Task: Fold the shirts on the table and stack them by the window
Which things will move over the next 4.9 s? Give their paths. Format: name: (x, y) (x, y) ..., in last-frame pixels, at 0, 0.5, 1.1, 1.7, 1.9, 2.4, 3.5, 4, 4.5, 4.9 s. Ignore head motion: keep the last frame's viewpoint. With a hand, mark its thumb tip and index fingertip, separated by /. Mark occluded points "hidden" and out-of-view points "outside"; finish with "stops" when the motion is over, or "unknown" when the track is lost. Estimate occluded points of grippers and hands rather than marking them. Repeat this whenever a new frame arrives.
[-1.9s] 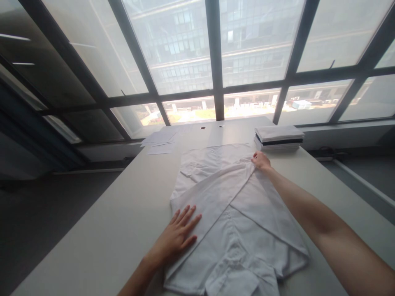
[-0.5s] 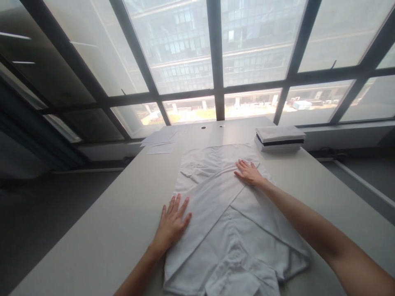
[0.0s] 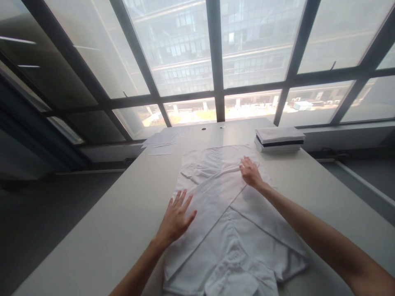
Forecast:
left hand: (194, 212)/(192, 196) (203, 208)/(201, 192) (200, 206)/(198, 192) (187, 205)/(191, 193) (195, 228)/(203, 214) (191, 233)/(197, 214) (169, 202)/(171, 199) (172, 201)/(173, 199) (193, 217)/(194, 202) (191, 214)/(188, 197)
right hand: (244, 165)/(244, 158) (214, 197)/(212, 184) stops

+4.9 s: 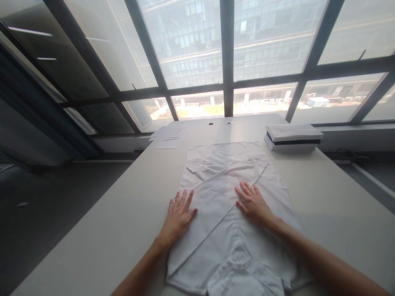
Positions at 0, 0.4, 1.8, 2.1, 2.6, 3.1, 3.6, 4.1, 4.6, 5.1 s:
white long-sleeved shirt: (231, 197) (231, 197) (231, 196) (232, 196) (233, 196) (231, 195) (231, 182) (232, 175) stops
left hand: (195, 210)/(193, 192) (198, 211)/(194, 195) (201, 242)/(210, 222) (202, 253)/(210, 230) (192, 231)/(198, 213) (192, 222)/(196, 205) (197, 206)/(200, 192) (200, 194)/(202, 183) (200, 194)/(202, 183) (204, 195)/(204, 183)
right hand: (238, 202)/(236, 189) (238, 202)/(236, 189) (239, 202)/(236, 189) (239, 202)/(237, 189) (247, 205)/(243, 187) (269, 212)/(267, 194) (262, 197)/(262, 184) (261, 185)/(261, 174) stops

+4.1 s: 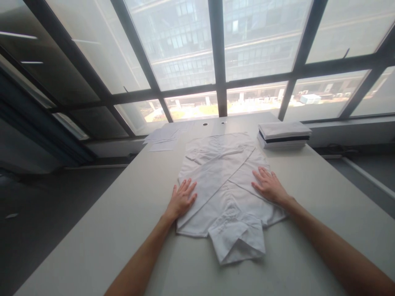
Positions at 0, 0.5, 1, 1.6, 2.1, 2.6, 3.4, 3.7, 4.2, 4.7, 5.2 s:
right hand: (254, 183)/(254, 172) (254, 183)/(254, 172) (254, 182)/(254, 172) (256, 181)/(254, 172) (249, 188)/(247, 177) (249, 188)/(247, 177) (253, 195)/(246, 191) (270, 225)/(251, 217) (261, 223)/(252, 218) (259, 213)/(252, 201) (258, 216)/(253, 218)

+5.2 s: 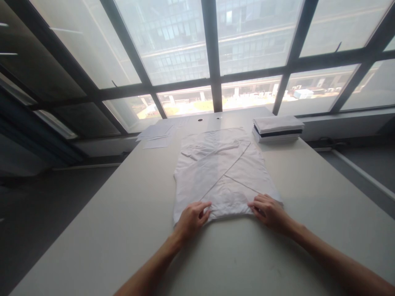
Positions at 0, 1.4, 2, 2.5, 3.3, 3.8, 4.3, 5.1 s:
left hand: (209, 211)/(212, 205) (219, 223)/(222, 201) (215, 219)/(220, 202) (210, 217)/(219, 210) (210, 216)/(218, 209) (210, 217)/(218, 209) (210, 216)/(218, 209) (208, 211)/(214, 201)
right hand: (253, 208)/(249, 210) (219, 232)/(213, 204) (240, 209)/(238, 195) (248, 210)/(244, 216) (257, 207)/(255, 206) (255, 213)/(250, 204) (255, 212)/(249, 204) (240, 215)/(233, 203)

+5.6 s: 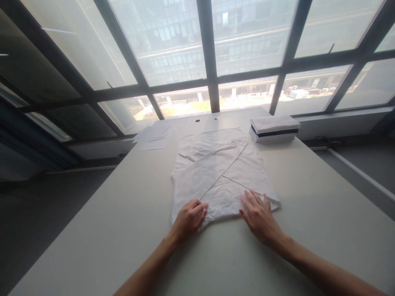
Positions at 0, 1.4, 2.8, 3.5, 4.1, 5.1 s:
left hand: (205, 211)/(209, 208) (207, 215)/(212, 208) (207, 214)/(212, 208) (207, 214)/(212, 208) (207, 214)/(212, 208) (183, 198)/(187, 194)
right hand: (242, 209)/(239, 199) (239, 216)/(232, 205) (239, 216)/(233, 205) (240, 216)/(233, 205) (240, 216)/(233, 204) (232, 222)/(227, 209)

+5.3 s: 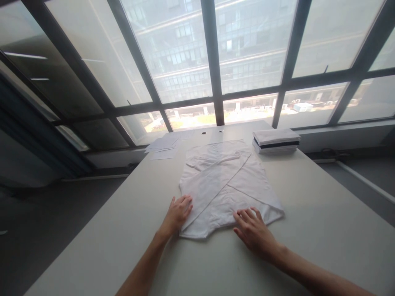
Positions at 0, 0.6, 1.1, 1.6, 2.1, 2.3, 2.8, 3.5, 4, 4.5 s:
white long-sleeved shirt: (224, 181) (236, 195) (243, 193) (243, 195) (235, 196) (234, 196) (234, 195) (234, 194) (231, 185) (232, 185)
left hand: (190, 206)/(194, 202) (224, 255)/(228, 246) (188, 185)/(190, 184) (184, 194)/(186, 190) (175, 233)/(181, 221) (171, 244)/(177, 234) (159, 249)/(164, 246) (157, 239)/(161, 239) (164, 202)/(163, 201) (176, 193)/(174, 191)
right hand: (237, 228)/(232, 216) (281, 221)/(278, 217) (293, 222)/(290, 209) (293, 218)/(286, 204) (287, 197)/(280, 187) (293, 208)/(286, 200) (312, 245)/(304, 232) (316, 234)/(312, 231) (299, 191)/(298, 192) (284, 185)/(284, 185)

